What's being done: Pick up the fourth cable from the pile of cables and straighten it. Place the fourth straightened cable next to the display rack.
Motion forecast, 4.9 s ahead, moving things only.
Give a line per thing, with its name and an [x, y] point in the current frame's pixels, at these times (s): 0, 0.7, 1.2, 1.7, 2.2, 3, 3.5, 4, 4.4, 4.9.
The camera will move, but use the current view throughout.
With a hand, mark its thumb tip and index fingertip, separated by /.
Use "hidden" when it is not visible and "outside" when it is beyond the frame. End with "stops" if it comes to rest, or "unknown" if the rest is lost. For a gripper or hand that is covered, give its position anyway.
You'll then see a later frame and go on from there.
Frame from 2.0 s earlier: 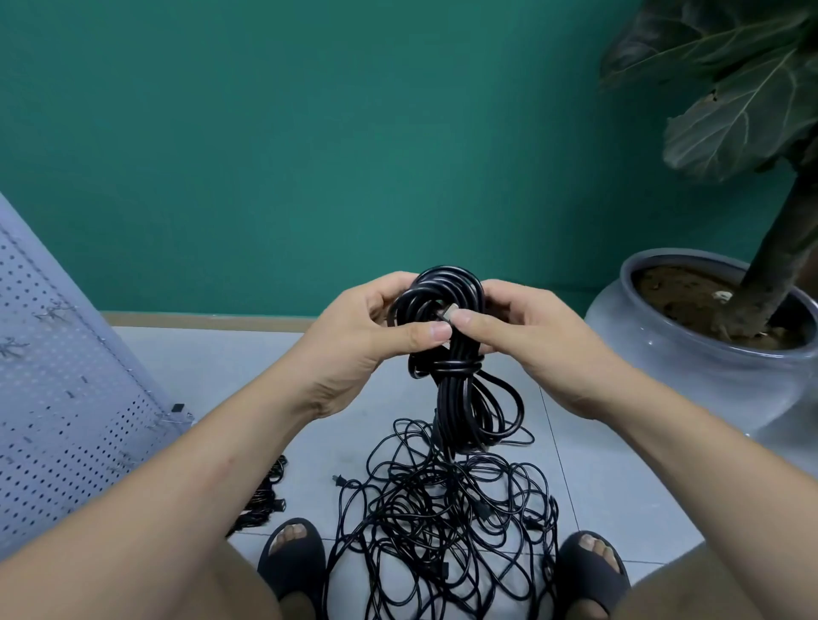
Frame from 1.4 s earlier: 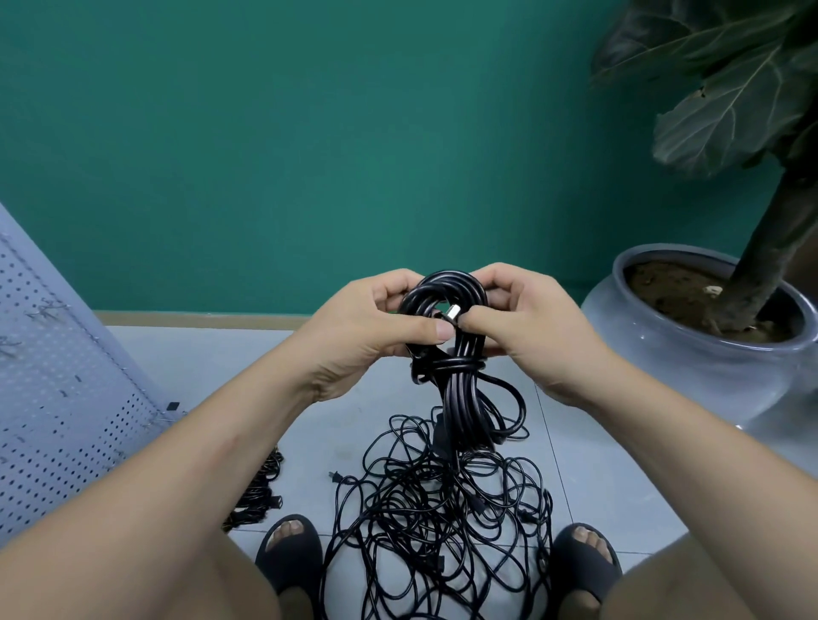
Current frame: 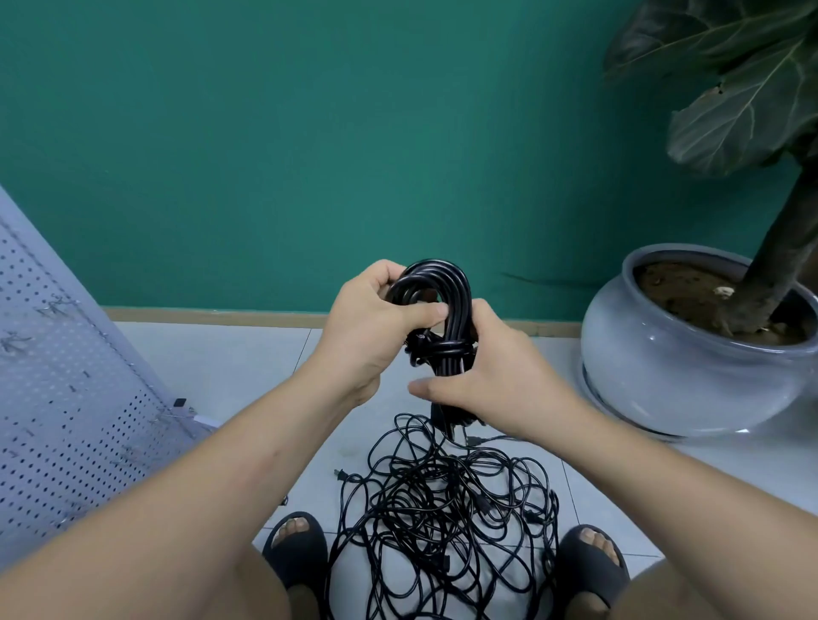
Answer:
coiled black power cable: [441, 343] [481, 335] [484, 355] [480, 348] [467, 336] [287, 370] [230, 471] [217, 551] [204, 555] [211, 543]
left hand: [443, 314]/[419, 296] [437, 321]/[413, 272] [452, 341]/[462, 318] [432, 335]/[443, 329] [434, 344]/[439, 341] [254, 382]/[270, 369] [205, 474]/[217, 491] [193, 552]/[210, 563] [183, 561]/[192, 577] [181, 539]/[173, 562]
right hand: [411, 384]/[441, 329] [478, 350]/[454, 343] [481, 394]/[438, 339] [452, 384]/[457, 336] [443, 356]/[483, 339] [241, 381]/[276, 359] [199, 497]/[230, 459] [231, 561]/[225, 526] [230, 554]/[209, 528] [204, 554]/[212, 510]

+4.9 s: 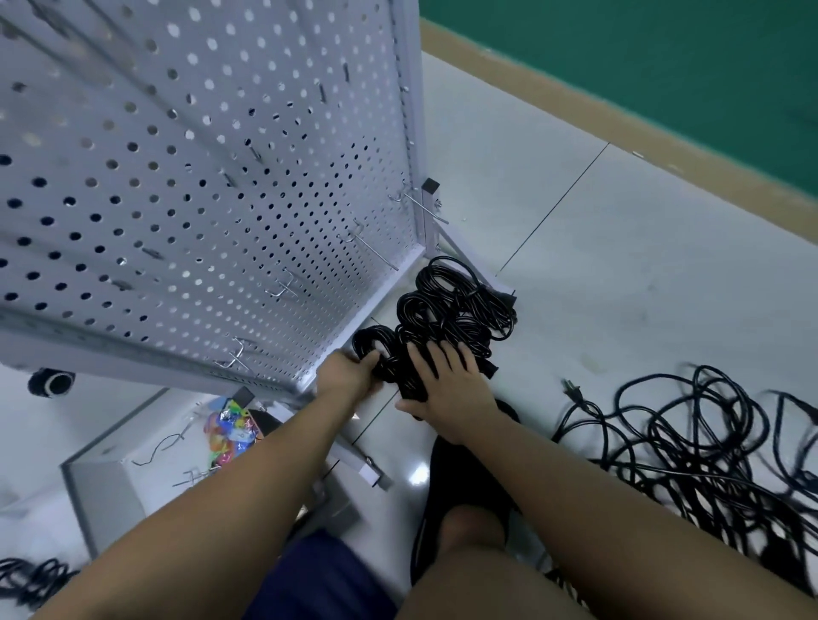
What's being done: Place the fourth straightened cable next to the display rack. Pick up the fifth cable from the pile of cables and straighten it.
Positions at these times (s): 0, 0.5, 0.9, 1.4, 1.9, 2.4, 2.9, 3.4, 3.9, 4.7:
coiled black power cable: [399, 364] [382, 360] [382, 360] [382, 360] [382, 360] hidden hidden hidden hidden hidden
long black power cable: hidden hidden hidden [742, 586] [737, 582] outside hidden hidden hidden hidden
left hand: [377, 350]/[364, 368] [528, 364]/[512, 359] [689, 502]/[673, 483] [693, 560]/[672, 546] [694, 559]/[682, 544] outside outside unknown
right hand: [400, 395]/[416, 341] [604, 387]/[608, 360] [745, 506]/[741, 510] [811, 604]/outside [787, 609]/[817, 618] outside unknown

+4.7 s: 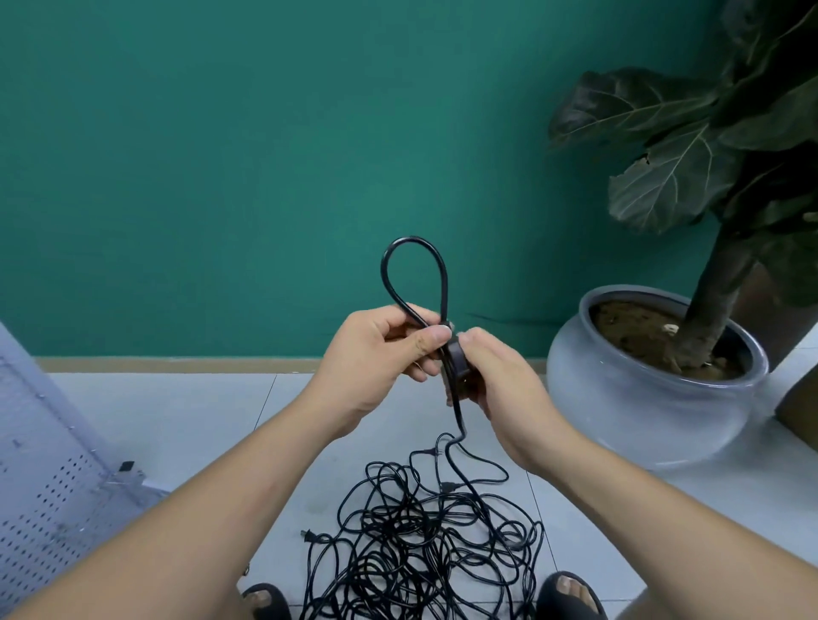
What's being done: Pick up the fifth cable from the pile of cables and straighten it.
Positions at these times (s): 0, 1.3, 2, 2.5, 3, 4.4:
long black power cable: [442, 326] [431, 382] [492, 351] [547, 321] [560, 325] [441, 394]
left hand: [438, 333]/[440, 330] [428, 305]/[423, 329] [441, 318]/[478, 347] [531, 446]/[541, 467] [489, 448]/[481, 464] [429, 305]/[414, 323]
right hand: [461, 337]/[453, 367] [411, 416]/[425, 431] [477, 326]/[494, 370] [540, 284]/[538, 327] [546, 289]/[559, 317] [404, 409]/[414, 420]

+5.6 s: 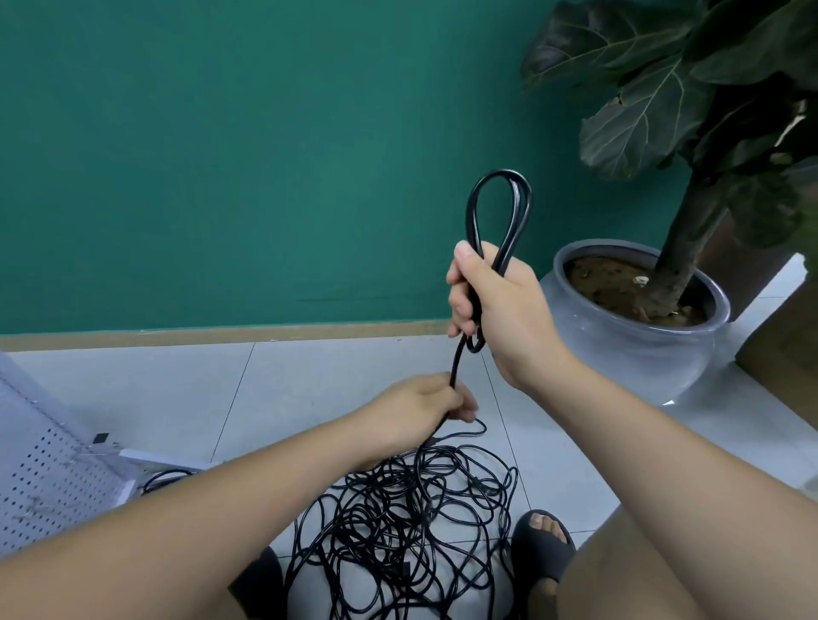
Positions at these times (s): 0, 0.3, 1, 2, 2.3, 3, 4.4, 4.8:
long black power cable: [487, 266] [525, 251] [422, 341] [396, 363] [395, 343] [494, 272] [509, 267] [483, 292]
left hand: [455, 395]/[471, 409] [482, 441]/[479, 473] [402, 327]/[370, 321] [392, 280]/[376, 280] [384, 257]/[366, 256] [467, 386]/[464, 401] [480, 436]/[446, 459] [432, 371]/[426, 401]
right hand: [460, 251]/[457, 286] [504, 229]/[493, 260] [405, 324]/[408, 364] [357, 391]/[377, 391] [367, 355]/[381, 383] [458, 261]/[471, 292] [470, 243]/[512, 282] [447, 278]/[494, 305]

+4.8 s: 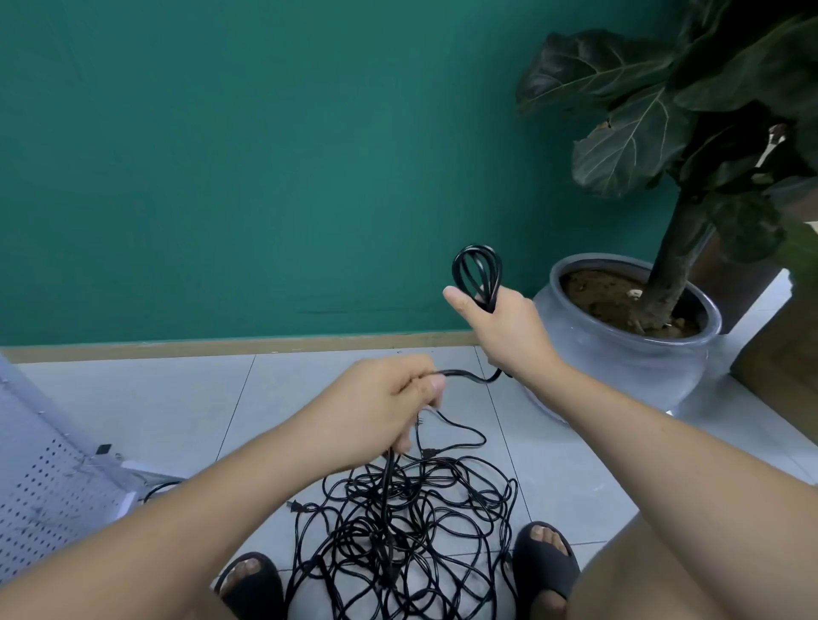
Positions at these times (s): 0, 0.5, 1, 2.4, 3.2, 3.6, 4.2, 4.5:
long black power cable: [483, 304] [431, 350] [431, 353] [399, 371] [486, 283] [524, 265] [453, 316] [433, 349]
left hand: [436, 378]/[430, 408] [419, 321]/[377, 336] [420, 303]/[385, 293] [391, 307]/[393, 289] [467, 399]/[487, 408] [476, 422]/[480, 455] [457, 366]/[441, 391] [434, 353]/[385, 341]
right hand: [449, 291]/[493, 316] [422, 312]/[411, 369] [404, 361]/[422, 384] [371, 393]/[389, 417] [455, 286]/[472, 329] [495, 257]/[503, 300] [428, 304]/[454, 350] [424, 312]/[435, 392]

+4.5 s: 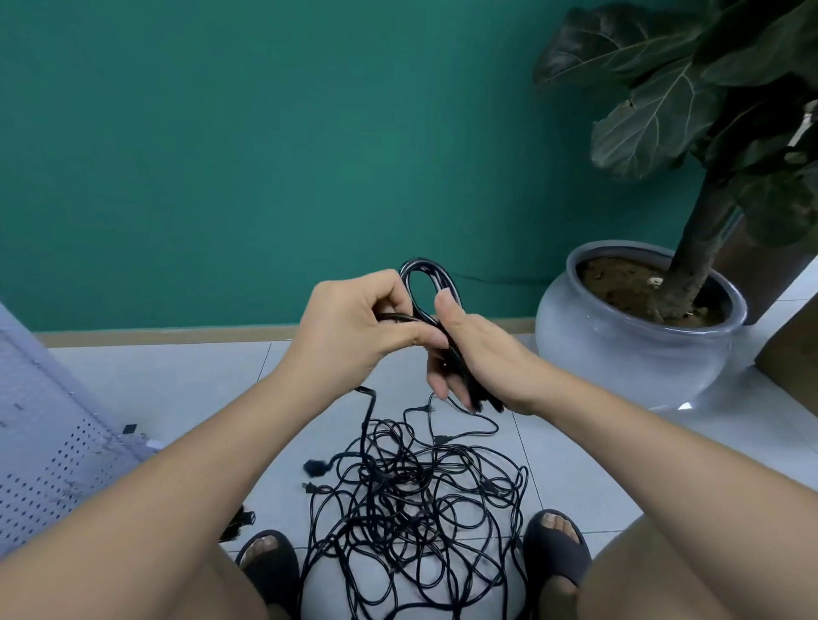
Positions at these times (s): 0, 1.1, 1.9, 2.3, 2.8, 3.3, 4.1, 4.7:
long black power cable: [444, 332] [418, 352] [468, 287] [482, 277] [470, 297] [459, 299] [474, 283] [511, 287]
left hand: [445, 336]/[396, 324] [411, 276]/[406, 280] [420, 278]/[436, 300] [451, 474]/[442, 470] [464, 410]/[452, 408] [446, 394]/[441, 371] [443, 473]/[451, 462] [408, 407]/[412, 413]
right hand: [434, 294]/[445, 376] [397, 365]/[413, 376] [439, 299]/[460, 334] [457, 286]/[480, 320] [447, 305]/[477, 326] [429, 308]/[457, 338] [445, 297]/[462, 334] [485, 297]/[509, 339]

